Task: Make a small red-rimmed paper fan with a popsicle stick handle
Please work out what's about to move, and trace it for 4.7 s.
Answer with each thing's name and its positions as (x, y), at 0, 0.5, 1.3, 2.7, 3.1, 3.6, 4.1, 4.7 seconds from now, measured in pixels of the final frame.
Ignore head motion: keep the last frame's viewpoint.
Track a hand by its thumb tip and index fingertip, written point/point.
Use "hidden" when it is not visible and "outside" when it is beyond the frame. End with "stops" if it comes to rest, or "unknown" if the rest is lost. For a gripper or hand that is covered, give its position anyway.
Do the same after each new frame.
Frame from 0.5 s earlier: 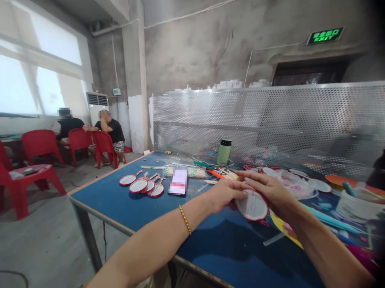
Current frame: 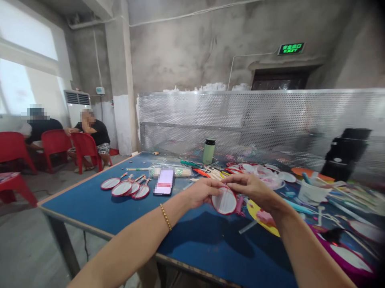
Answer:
red-rimmed round paper fan: (224, 200) (223, 199) (212, 195) (211, 187) (210, 185) (205, 177) stops
wooden popsicle stick: (207, 176) (225, 180) (215, 176) hidden hidden (216, 172) stops
left hand: (225, 197)/(229, 192) (225, 195)/(231, 188) (215, 190)/(223, 189) (209, 181)/(217, 177) (209, 180)/(218, 176) (201, 174)/(207, 167) stops
right hand: (225, 186)/(220, 186) (229, 177)/(228, 179) (227, 181)/(221, 179) (211, 188)/(208, 184) (212, 186)/(210, 186) (213, 181)/(209, 177) (211, 188)/(206, 177) (210, 189)/(205, 177)

